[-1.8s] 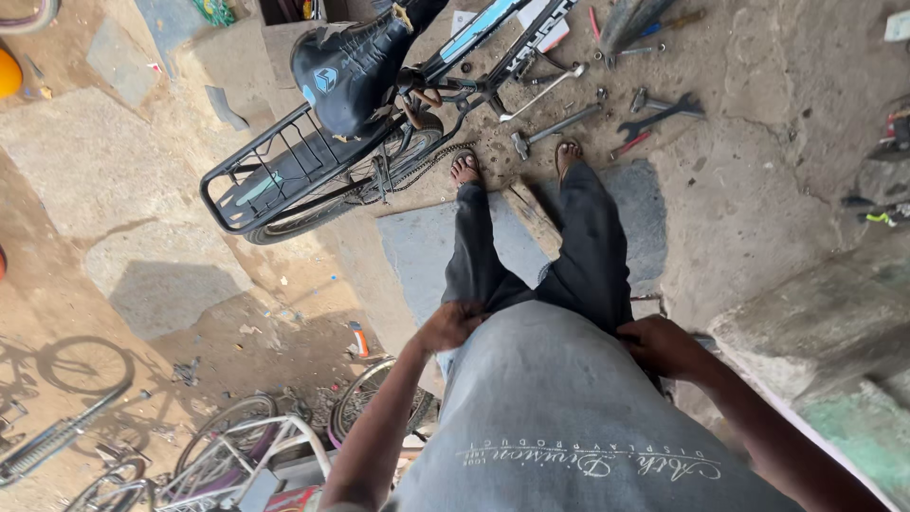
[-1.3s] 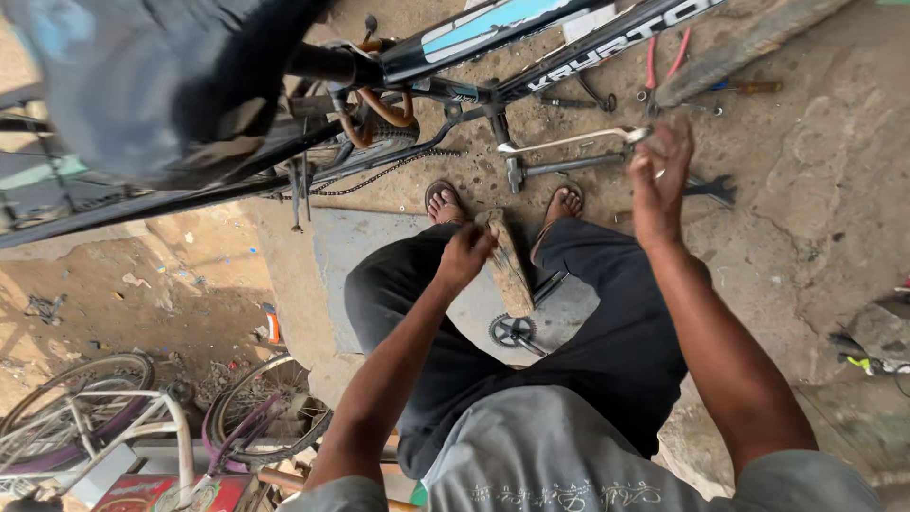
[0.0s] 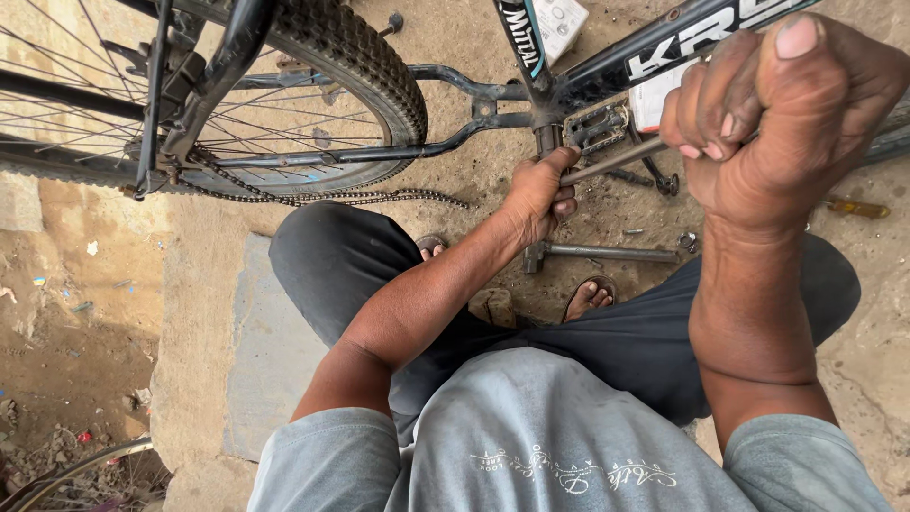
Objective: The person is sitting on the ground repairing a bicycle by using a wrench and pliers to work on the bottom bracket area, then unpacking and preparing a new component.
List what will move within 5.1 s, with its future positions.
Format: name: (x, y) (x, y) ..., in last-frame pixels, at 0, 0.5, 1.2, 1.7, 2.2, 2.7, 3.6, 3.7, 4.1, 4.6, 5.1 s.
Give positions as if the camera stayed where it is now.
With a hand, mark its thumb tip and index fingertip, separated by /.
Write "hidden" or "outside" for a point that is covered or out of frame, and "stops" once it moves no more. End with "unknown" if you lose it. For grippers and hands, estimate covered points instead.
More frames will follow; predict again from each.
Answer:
long silver ring spanner: (643, 149) (508, 173) (588, 196) (890, 290) hidden hidden hidden hidden hidden hidden outside
left hand: (571, 150)/(568, 163) (570, 146)/(571, 167) (572, 171)/(586, 202) (566, 160)/(568, 171) (573, 142)/(561, 168) (575, 156)/(546, 180) outside outside outside outside outside
right hand: (796, 42)/(745, 143) (411, 145)/(473, 177) (616, 97)/(603, 121) (880, 155)/(858, 173) unknown

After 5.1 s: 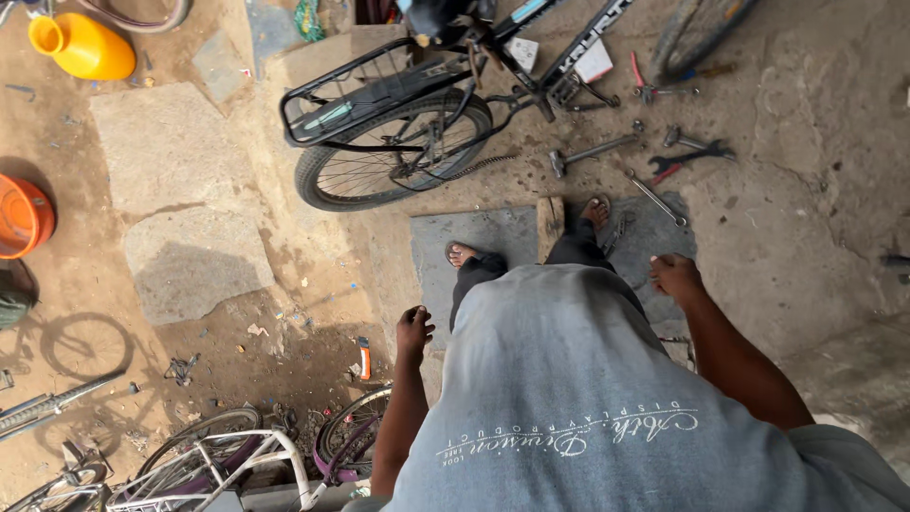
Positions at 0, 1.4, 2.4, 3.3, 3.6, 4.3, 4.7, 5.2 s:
left hand: (424, 303)/(425, 304) outside outside unknown
right hand: (648, 250)/(646, 259) outside outside unknown

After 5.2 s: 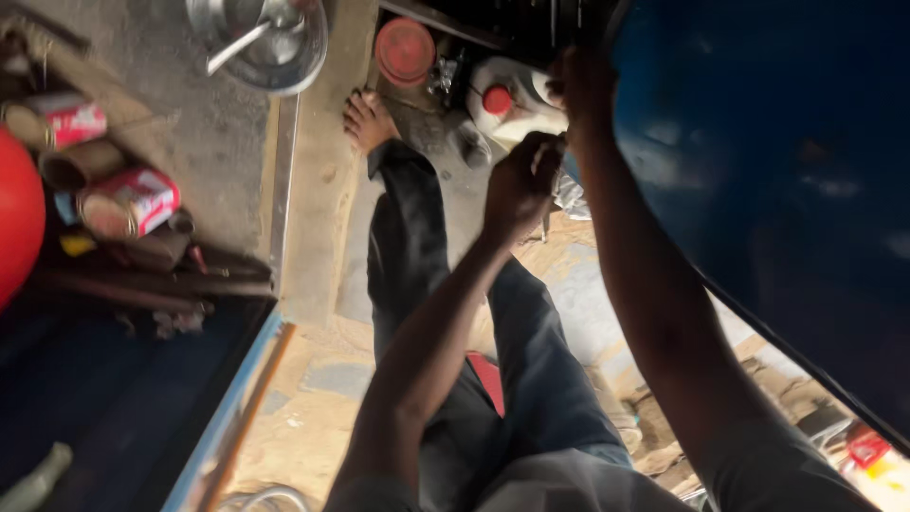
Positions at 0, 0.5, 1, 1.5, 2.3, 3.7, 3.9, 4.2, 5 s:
large dark blue-steel open-ended wrench: hidden hidden hidden hidden (568, 341) (758, 474) (720, 511) outside outside
left hand: (559, 147)/(562, 143) (565, 85)/(558, 99) (557, 77)/(553, 90) (546, 82)/(545, 88) (426, 391)/(427, 385) (555, 506)/(552, 496) (569, 511)/(567, 500) (600, 488)/(592, 475) outside

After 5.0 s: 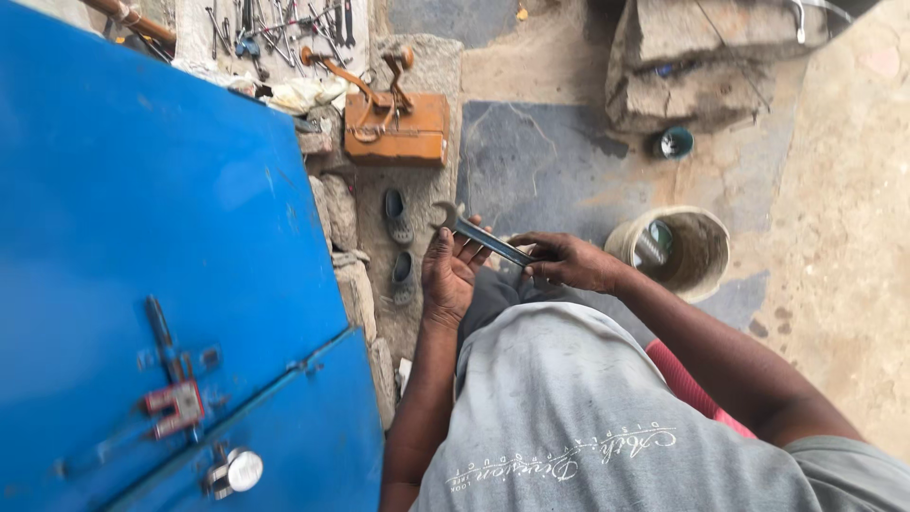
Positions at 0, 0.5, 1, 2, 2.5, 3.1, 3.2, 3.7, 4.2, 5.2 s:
large dark blue-steel open-ended wrench: (491, 242) (466, 7) outside outside outside outside outside outside outside outside
left hand: (439, 238)/(457, 225) outside outside outside outside outside outside outside outside outside
right hand: (526, 271)/(514, 245) (527, 13)/(527, 12) outside outside outside outside outside outside outside outside

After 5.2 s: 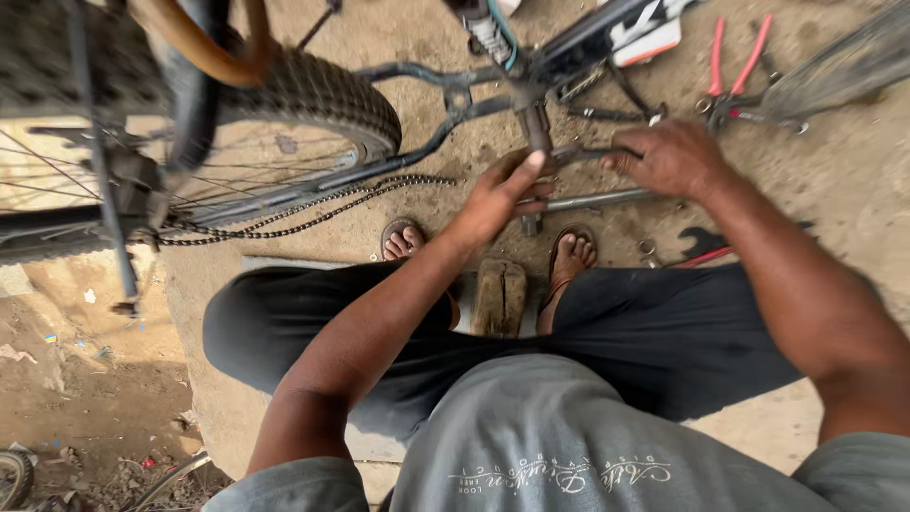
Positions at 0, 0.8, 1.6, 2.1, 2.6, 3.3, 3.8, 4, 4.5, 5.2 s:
large dark blue-steel open-ended wrench: (597, 154) (596, 137) (602, 145) (591, 140) (630, 151) (628, 144) (620, 142) stops
red chisel: (704, 257) (704, 257) (704, 257) (704, 257) (704, 257) (704, 257) (720, 258) (811, 281) (575, 277) (567, 236)
left hand: (535, 158)/(534, 151) (568, 180)/(555, 148) (559, 172)/(552, 153) (574, 163)/(580, 148) (580, 161)/(587, 148) (582, 160)/(586, 143) (575, 157)/(578, 140) stops
right hand: (606, 166)/(625, 156) (609, 158)/(637, 125) (597, 160)/(617, 145) (595, 152)/(605, 128) unknown

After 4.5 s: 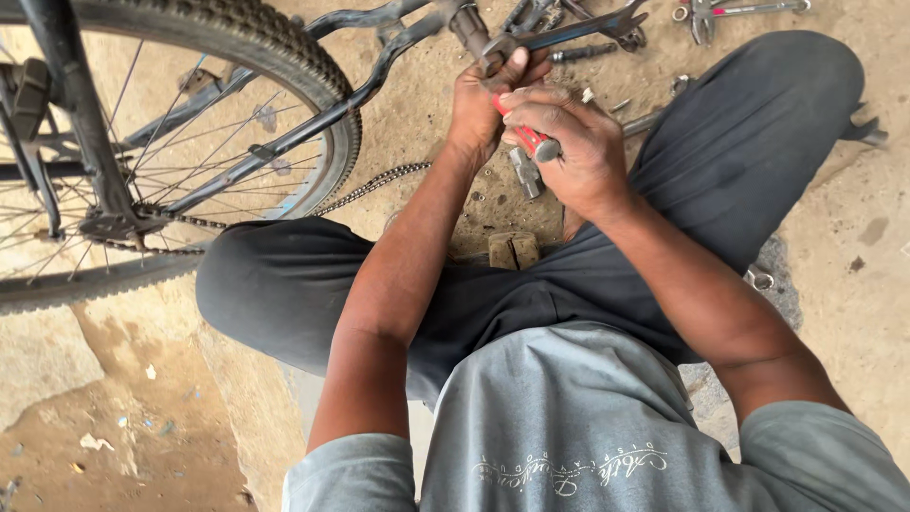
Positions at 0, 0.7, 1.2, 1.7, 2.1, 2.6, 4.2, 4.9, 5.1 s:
red chisel: (520, 127) (515, 106) (518, 109) (517, 114) (515, 115) (520, 116) (542, 129) (535, 118) (533, 110)
left hand: (519, 59)/(529, 45) (521, 59)/(530, 56) (508, 69)/(520, 55) (482, 63)/(512, 48) (497, 60)/(511, 53) (508, 58)/(510, 54) (538, 57)/(533, 78) (536, 63)/(528, 73) (539, 57)/(528, 69)
right hand: (507, 134)/(514, 112) (512, 126)/(516, 115) (510, 130)/(516, 111) (509, 128)/(516, 110) (601, 74)/(619, 33) outside/(607, 12) outside/(638, 12) outside outside

